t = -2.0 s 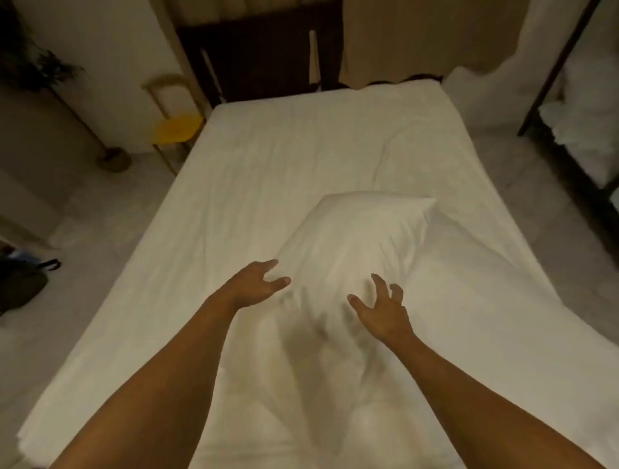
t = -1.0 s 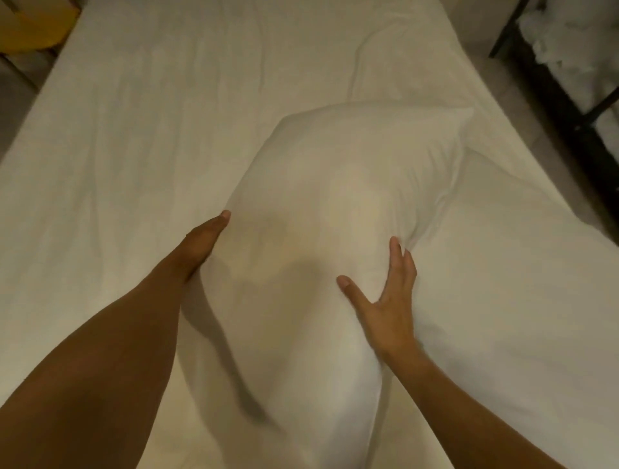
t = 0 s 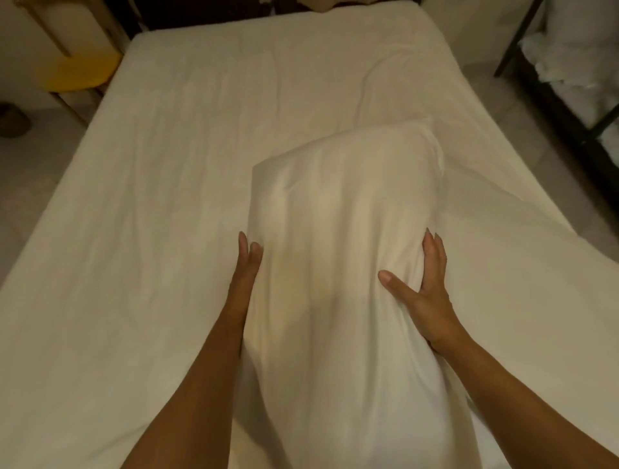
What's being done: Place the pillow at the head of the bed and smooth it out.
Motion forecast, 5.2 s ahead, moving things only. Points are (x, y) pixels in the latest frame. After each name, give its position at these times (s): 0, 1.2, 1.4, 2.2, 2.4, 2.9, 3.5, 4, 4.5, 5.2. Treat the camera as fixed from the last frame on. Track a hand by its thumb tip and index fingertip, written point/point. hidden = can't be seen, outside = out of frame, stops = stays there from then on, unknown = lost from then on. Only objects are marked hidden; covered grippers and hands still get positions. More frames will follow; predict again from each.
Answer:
white pillow: (343, 300) hidden hidden hidden hidden hidden hidden hidden hidden outside

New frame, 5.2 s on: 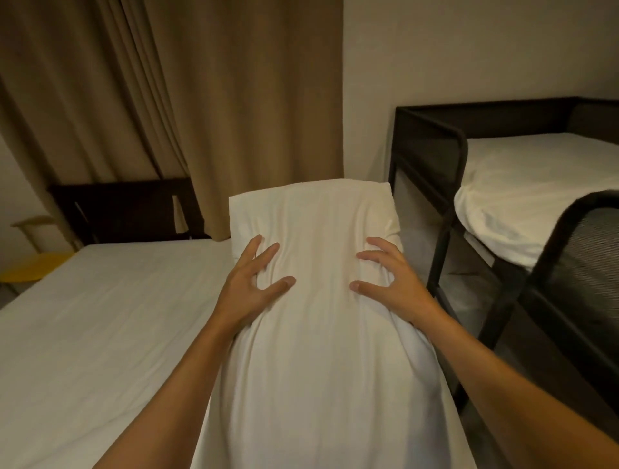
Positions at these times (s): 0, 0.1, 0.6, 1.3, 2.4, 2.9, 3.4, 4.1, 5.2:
white pillow: (324, 329) (320, 304) (318, 236) (284, 201) (249, 187) (232, 189) (227, 187) (215, 186) (152, 207)
left hand: (292, 276)/(277, 241) (291, 256)/(277, 224) (299, 201)/(285, 184) (265, 179)/(254, 169) (236, 178)/(221, 174) (220, 175)/(202, 176) (214, 176)/(198, 174) (201, 175)/(185, 174) (141, 199)/(124, 200)
right hand: (353, 284)/(355, 256) (347, 263)/(350, 239) (335, 206)/(334, 192) (292, 181)/(290, 170) (252, 173)/(246, 165) (232, 177)/(225, 170) (224, 174)/(216, 169) (210, 171)/(200, 167) (151, 198)/(143, 193)

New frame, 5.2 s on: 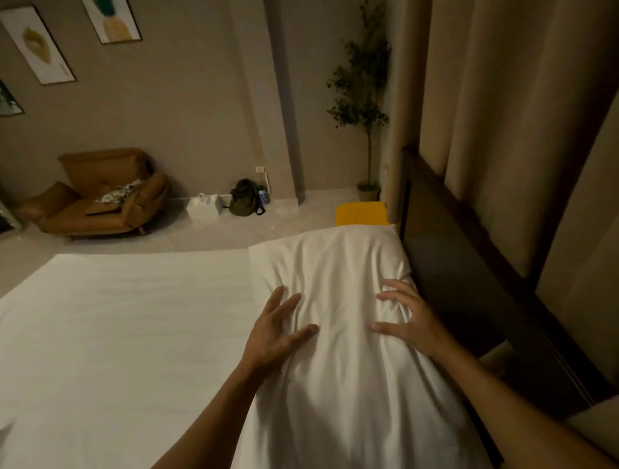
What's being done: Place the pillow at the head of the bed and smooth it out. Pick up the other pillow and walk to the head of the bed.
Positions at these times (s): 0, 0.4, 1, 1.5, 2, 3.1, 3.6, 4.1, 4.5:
white pillow: (346, 353) (363, 329) (365, 316) (365, 314) (366, 319) stops
left hand: (316, 326)/(301, 291) (342, 300)/(328, 276) (346, 284)/(335, 266) (345, 282)/(333, 270) (342, 291)/(331, 278) (352, 310)/(345, 293) unknown
right hand: (371, 332)/(374, 302) (385, 304)/(386, 284) (381, 286)/(383, 271) (382, 283)/(385, 267) (382, 291)/(388, 275) (370, 303)/(376, 289) unknown

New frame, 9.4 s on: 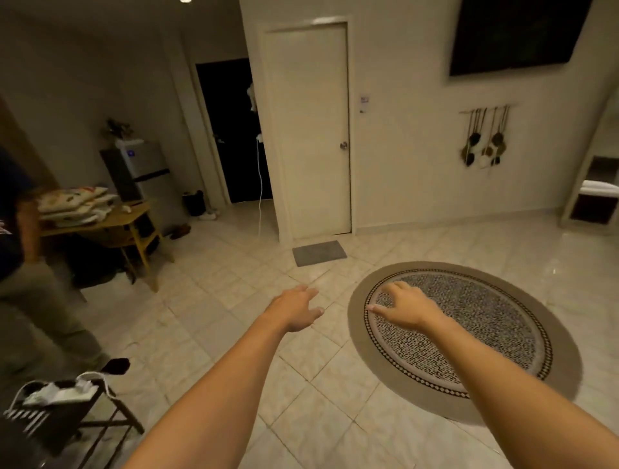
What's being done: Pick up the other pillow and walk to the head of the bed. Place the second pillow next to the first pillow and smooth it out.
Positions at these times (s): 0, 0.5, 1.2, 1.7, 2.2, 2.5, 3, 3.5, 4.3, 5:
left hand: (322, 309)/(315, 286) (365, 246)/(366, 232) (529, 237)/(544, 226) outside outside outside outside outside outside unknown
right hand: (366, 306)/(381, 287) (393, 248)/(413, 242) (564, 254)/(604, 262) outside outside outside outside unknown

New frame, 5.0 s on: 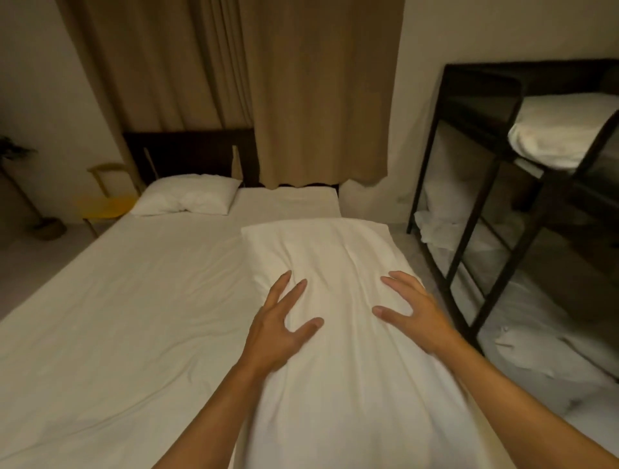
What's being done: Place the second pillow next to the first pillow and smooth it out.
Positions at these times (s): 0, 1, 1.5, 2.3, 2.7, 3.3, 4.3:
white pillow: (348, 353) (557, 350) (498, 291) (479, 242) (442, 217) (419, 174) (362, 136)
left hand: (321, 320)/(306, 279) (532, 310)/(495, 259) (471, 248)/(445, 210) (455, 202)/(437, 167) (423, 185)/(409, 158) (405, 153)/(394, 138) (349, 123)/(337, 115)
right hand: (376, 309)/(380, 278) (599, 298)/(571, 254) (522, 239)/(509, 211) (507, 197)/(502, 173) (460, 183)/(460, 165) (432, 149)/(429, 144) (366, 120)/(361, 115)

